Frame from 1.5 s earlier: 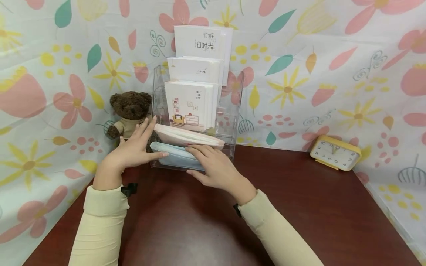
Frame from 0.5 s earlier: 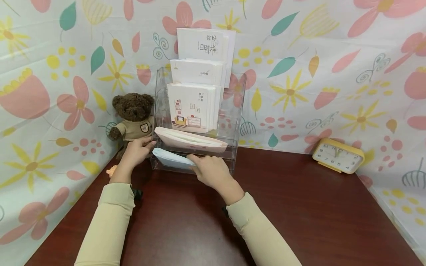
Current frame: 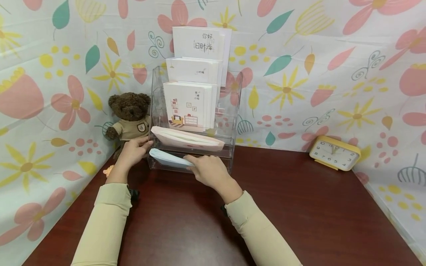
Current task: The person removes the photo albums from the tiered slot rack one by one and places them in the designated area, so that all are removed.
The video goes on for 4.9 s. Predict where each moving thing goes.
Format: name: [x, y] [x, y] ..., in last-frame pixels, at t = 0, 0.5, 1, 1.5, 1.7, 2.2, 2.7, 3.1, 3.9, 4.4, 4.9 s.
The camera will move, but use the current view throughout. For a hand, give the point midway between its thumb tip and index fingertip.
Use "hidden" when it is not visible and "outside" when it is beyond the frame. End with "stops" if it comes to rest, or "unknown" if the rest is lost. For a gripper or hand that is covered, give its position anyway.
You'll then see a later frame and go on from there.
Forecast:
light blue photo albums: [178, 160] [177, 162] [176, 164] [188, 153] [195, 148] [256, 127] [274, 136] [260, 160] [256, 164] [255, 167] [254, 168]
right hand: [192, 163] [190, 164] [195, 162] [215, 159] [223, 155] [278, 135] [293, 139] [279, 158] [274, 161] [273, 164] [273, 165]

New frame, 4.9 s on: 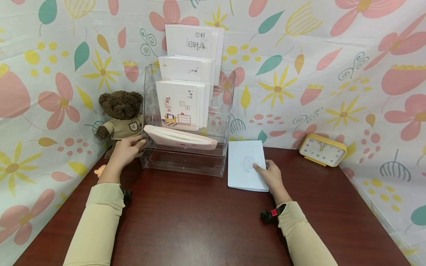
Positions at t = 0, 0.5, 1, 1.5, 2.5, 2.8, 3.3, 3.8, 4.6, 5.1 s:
right hand: [265, 163] [267, 165] [266, 165] [267, 165] [268, 155] [262, 146] [220, 136] [196, 142] [199, 142] [201, 143]

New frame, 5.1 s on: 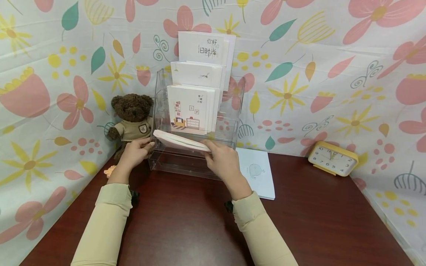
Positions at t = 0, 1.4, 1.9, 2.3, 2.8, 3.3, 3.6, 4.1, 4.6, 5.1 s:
pink photo albums: [186, 143] [184, 143] [185, 139] [187, 135] [198, 133] [244, 128] [269, 132] [294, 147] [303, 156] [302, 159]
right hand: [209, 147] [212, 147] [214, 140] [216, 137] [232, 139] [276, 140] [301, 146] [322, 160] [326, 169] [326, 170]

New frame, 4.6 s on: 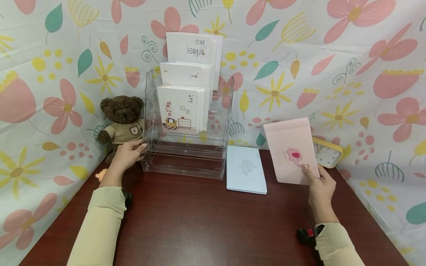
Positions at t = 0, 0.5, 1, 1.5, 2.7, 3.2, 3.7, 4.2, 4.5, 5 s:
pink photo albums: [292, 151] [290, 154] [291, 162] [289, 167] [284, 173] [284, 174] [283, 174] [283, 174] [279, 174] [279, 174]
right hand: [313, 162] [313, 163] [312, 169] [310, 174] [312, 180] [309, 181] [310, 180] [312, 178] [311, 172] [292, 159]

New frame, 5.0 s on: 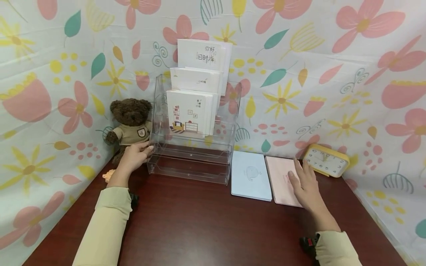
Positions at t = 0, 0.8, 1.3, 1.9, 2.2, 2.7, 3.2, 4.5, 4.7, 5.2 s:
white photo albums with room illustration: [190, 114] [190, 114] [189, 114] [188, 116] [187, 117] [187, 117] [186, 119] [189, 121] [188, 122] [190, 131]
right hand: [299, 165] [229, 130] [202, 101] [197, 105] [191, 107] [190, 107] [190, 110] [200, 119] [202, 120] [210, 129]

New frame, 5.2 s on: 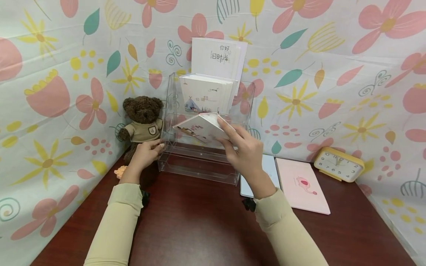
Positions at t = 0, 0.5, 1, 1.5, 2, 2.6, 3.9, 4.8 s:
white photo albums with room illustration: [203, 130] [201, 151] [203, 178] [204, 186] [206, 185] [209, 202] [191, 216] [189, 217]
right hand: [225, 129] [227, 149] [228, 169] [223, 177] [227, 175] [224, 184] [207, 191] [206, 190]

